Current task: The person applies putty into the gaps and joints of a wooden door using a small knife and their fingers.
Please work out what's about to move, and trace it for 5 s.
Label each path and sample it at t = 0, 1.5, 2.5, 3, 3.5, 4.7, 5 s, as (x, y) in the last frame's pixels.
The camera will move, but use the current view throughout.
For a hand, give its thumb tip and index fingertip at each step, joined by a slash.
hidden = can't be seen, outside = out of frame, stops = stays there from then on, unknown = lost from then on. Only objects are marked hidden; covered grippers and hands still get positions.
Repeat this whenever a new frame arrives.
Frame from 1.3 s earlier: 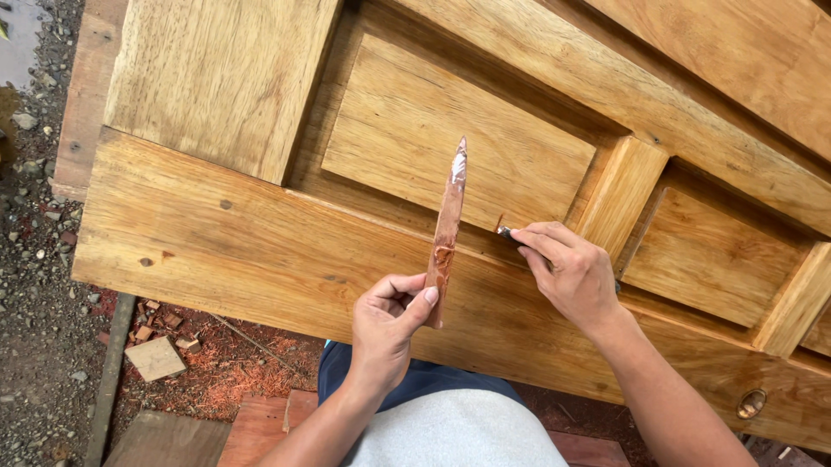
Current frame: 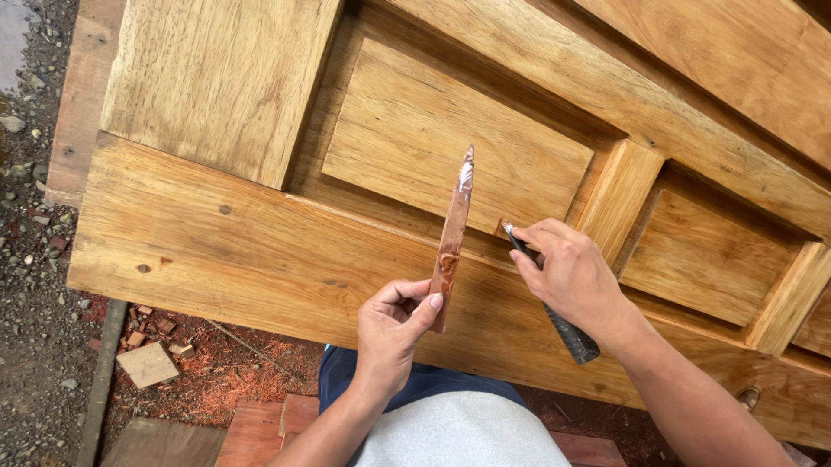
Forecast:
pointed wooden stick with putty: (452, 239) (391, 321) (375, 345) (381, 348) (472, 323) (420, 247) (417, 252)
small black-handled knife: (553, 305) (521, 140) (438, 175) (521, 176) (527, 402) (587, 251) (590, 147)
left hand: (439, 299)/(436, 291) (409, 380)/(404, 366) (404, 399)/(397, 384) (406, 403)/(397, 386) (469, 372)/(465, 360) (402, 311)/(401, 299) (404, 317)/(401, 304)
right hand: (512, 254)/(514, 228) (533, 210)/(497, 225) (490, 224)/(485, 218) (482, 214)/(454, 233) (517, 401)/(504, 397) (549, 235)/(531, 229) (553, 193)/(526, 204)

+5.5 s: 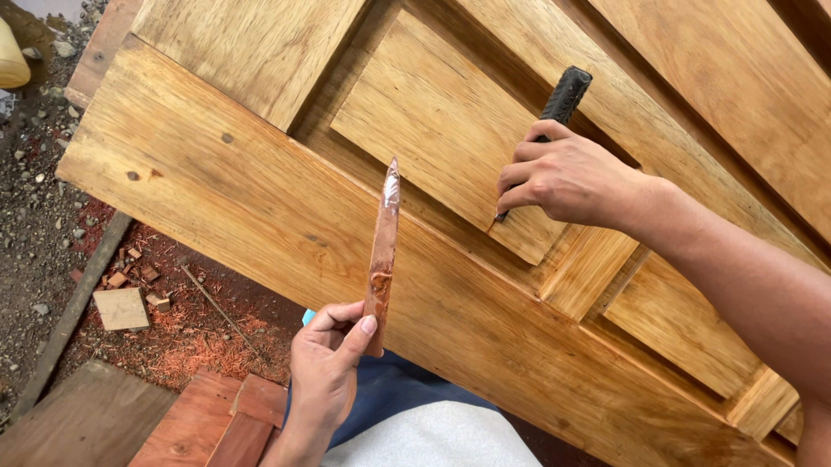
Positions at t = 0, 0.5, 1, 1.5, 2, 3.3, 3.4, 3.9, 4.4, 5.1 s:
pointed wooden stick with putty: (383, 256) (388, 257) (381, 271) (287, 312) (73, 262) (139, 75) (150, 71) (181, 88) (221, 120) (211, 138)
small black-handled knife: (541, 137) (581, 146) (589, 220) (612, 322) (334, 382) (283, 275) (274, 273) (337, 216) (416, 265) (415, 245)
left hand: (370, 324)/(366, 310) (378, 326)/(373, 312) (372, 338)/(371, 324) (291, 379)/(284, 367) (74, 335)/(74, 318) (96, 145)/(105, 135) (105, 137)/(116, 134) (155, 160)/(164, 154) (231, 199)/(217, 185) (231, 218)/(226, 209)
right hand: (524, 186)/(504, 211) (543, 191)/(502, 191) (549, 218)/(511, 214) (583, 288)/(571, 260) (320, 386)/(321, 353) (261, 260)/(261, 235) (251, 262)/(255, 237) (305, 206)/(303, 177) (391, 260)/(374, 243) (387, 245)/(370, 229)

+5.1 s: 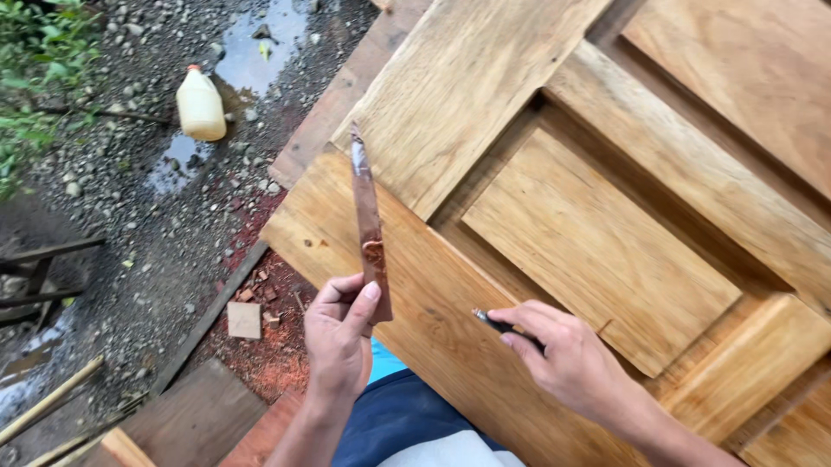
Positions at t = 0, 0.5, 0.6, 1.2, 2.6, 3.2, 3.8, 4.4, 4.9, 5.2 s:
pointed wooden stick with putty: (369, 223) (413, 236) (415, 234) (420, 230) (423, 260) (430, 265) (429, 269) (419, 259) (397, 249) (390, 263)
small black-handled knife: (530, 341) (492, 309) (492, 306) (491, 318) (478, 323) (492, 350) (507, 342) (472, 333) (516, 345) (531, 266)
left hand: (373, 290)/(368, 280) (411, 302)/(410, 291) (412, 301)/(412, 291) (411, 299)/(411, 287) (408, 320)/(412, 315) (408, 329)/(414, 319) (411, 333)/(413, 320) (406, 324)/(405, 317) (393, 315)/(393, 308) (386, 320)/(384, 310)
right hand: (503, 336)/(488, 318) (459, 308)/(444, 285) (462, 306)/(446, 282) (458, 318)/(442, 296) (443, 318)/(434, 301) (466, 323)/(450, 312) (480, 319)/(468, 309) (459, 329)/(437, 317) (493, 324)/(469, 307) (494, 272)/(479, 255)

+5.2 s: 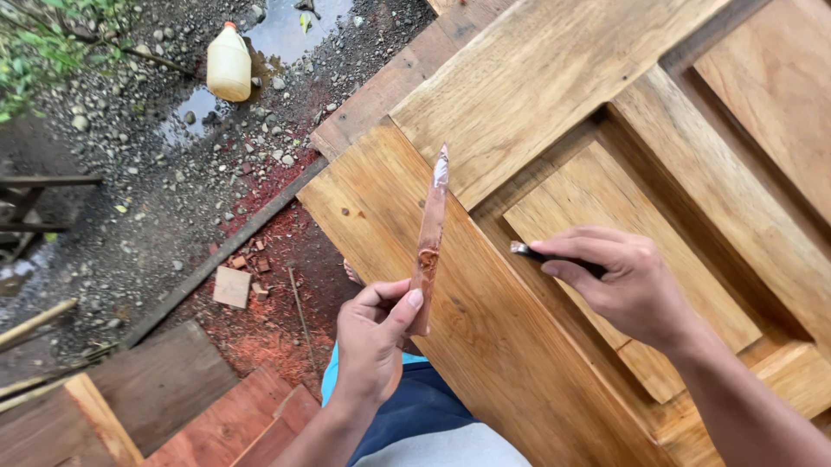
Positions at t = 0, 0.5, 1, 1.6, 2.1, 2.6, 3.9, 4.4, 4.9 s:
pointed wooden stick with putty: (430, 241) (470, 241) (479, 230) (428, 230) (363, 240) (372, 239) (368, 231) (401, 231) (408, 221)
small black-handled knife: (584, 266) (544, 319) (548, 311) (571, 280) (543, 175) (538, 175) (589, 202) (527, 275) (606, 237)
left hand: (417, 296)/(414, 287) (451, 301)/(447, 293) (456, 303)/(452, 296) (417, 299)/(409, 289) (360, 305)/(347, 291) (369, 302)/(360, 293) (363, 297)/(351, 286) (390, 293)/(381, 282) (396, 285)/(385, 274)
right hand: (543, 267)/(531, 246) (509, 312)/(495, 294) (511, 311)/(492, 298) (533, 285)/(512, 265) (502, 207)/(489, 215) (496, 208)/(485, 214) (550, 195)/(536, 198) (497, 226)/(481, 231) (568, 189)/(544, 168)

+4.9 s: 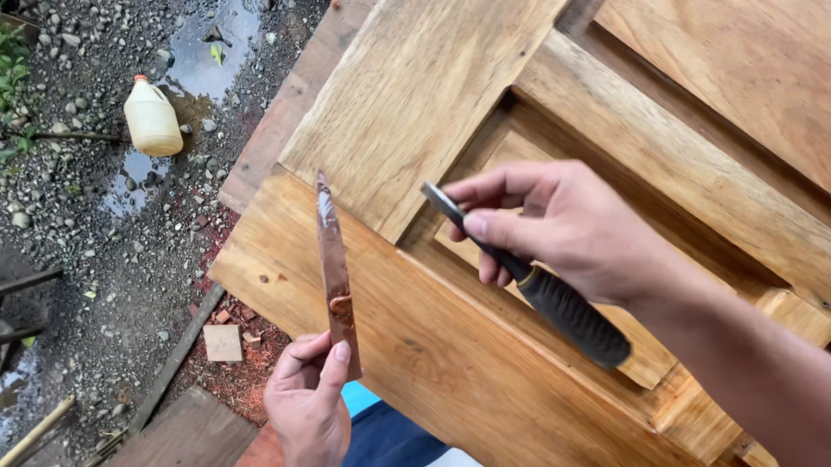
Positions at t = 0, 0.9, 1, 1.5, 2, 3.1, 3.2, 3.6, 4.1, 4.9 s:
pointed wooden stick with putty: (336, 275) (364, 262) (356, 264) (338, 278) (334, 278) (329, 230) (335, 221) (350, 207) (343, 181) (373, 171)
small black-handled knife: (522, 272) (489, 286) (501, 228) (462, 186) (456, 180) (448, 331) (438, 333) (440, 342) (509, 293) (501, 284)
left hand: (340, 349)/(326, 340) (371, 343)/(362, 334) (365, 344)/(356, 336) (352, 352)/(340, 346) (346, 354)/(335, 346) (314, 303)/(306, 294) (313, 292)/(309, 283) (304, 266)/(309, 254) (303, 247)/(299, 231) (318, 227)/(320, 210)
right hand: (465, 229)/(437, 206) (446, 296)/(422, 289) (462, 246)/(434, 253) (442, 224)/(409, 242) (426, 224)/(409, 239) (417, 283)/(420, 255) (406, 283)/(405, 258) (405, 285)/(406, 268) (466, 272)/(453, 256) (445, 277)/(433, 279)

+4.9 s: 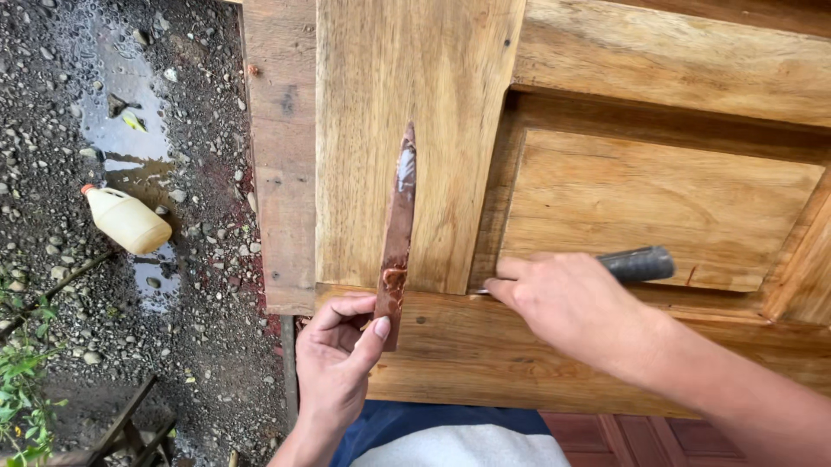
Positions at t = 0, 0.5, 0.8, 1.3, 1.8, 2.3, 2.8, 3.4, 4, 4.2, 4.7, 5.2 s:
pointed wooden stick with putty: (397, 237) (423, 252) (425, 273) (362, 240) (362, 241) (364, 244) (394, 261) (419, 273) (404, 267) stops
small black-handled knife: (574, 275) (467, 368) (419, 379) (467, 373) (456, 370) (452, 389) (454, 390) (420, 378) (457, 374) (456, 383) (485, 404) (572, 348)
left hand: (383, 324)/(374, 304) (395, 330)/(390, 322) (379, 346)/(380, 338) (334, 314)/(331, 299) (330, 312)/(328, 300) (331, 315)/(327, 302) (356, 325)/(355, 316) (373, 337)/(374, 329) (363, 327)/(362, 318) (361, 324)/(361, 316) (356, 326)/(357, 319) (361, 335)/(361, 322)
right hand: (516, 294)/(504, 296) (449, 366)/(443, 335) (410, 377)/(399, 351) (454, 354)/(459, 328) (446, 333)/(460, 309) (443, 334)/(457, 311) (446, 331)/(461, 307) (401, 355)/(402, 328) (451, 335)/(466, 310) (449, 334)/(462, 310) (461, 349)/(469, 314) (514, 323)/(488, 298)

